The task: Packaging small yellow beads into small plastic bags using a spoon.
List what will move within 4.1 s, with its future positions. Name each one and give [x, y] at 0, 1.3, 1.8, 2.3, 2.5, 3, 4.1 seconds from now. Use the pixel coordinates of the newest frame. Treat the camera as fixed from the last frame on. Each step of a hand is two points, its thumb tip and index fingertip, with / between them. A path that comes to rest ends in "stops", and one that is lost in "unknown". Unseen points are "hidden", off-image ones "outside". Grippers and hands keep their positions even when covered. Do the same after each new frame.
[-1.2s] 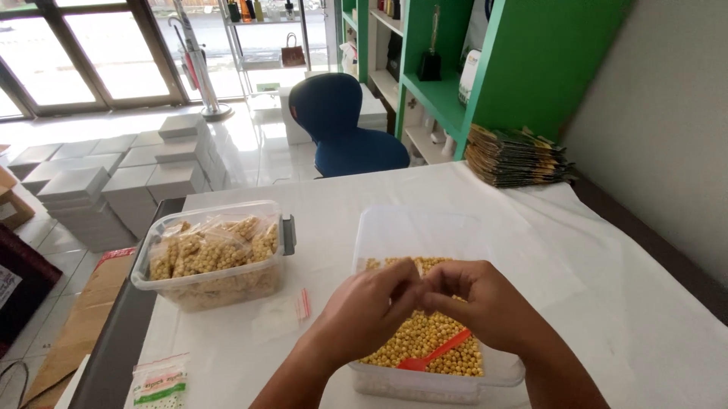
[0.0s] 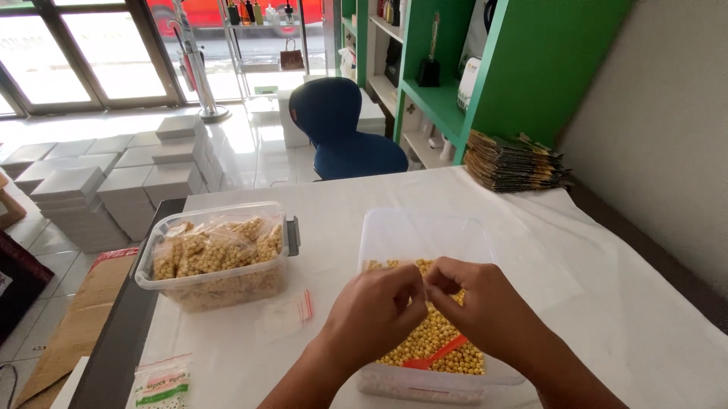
red plastic spoon: [438, 353] [438, 353] [438, 354] [411, 358] [407, 311] [430, 326] [482, 258]
small clear plastic bag: [424, 291] [423, 282] [420, 260] [420, 266] [415, 263] [411, 264] [420, 284]
left hand: [418, 296]/[411, 307] [434, 299]/[436, 277] [436, 281]/[429, 242] [440, 283]/[430, 250] [438, 277]/[426, 243] [434, 275]/[421, 245] [442, 299]/[429, 268]
right hand: [422, 288]/[424, 299] [411, 280]/[434, 275] [451, 339]/[446, 342] [450, 363]/[449, 365] [426, 287]/[428, 300] [439, 316]/[442, 325] [492, 252]/[499, 267]

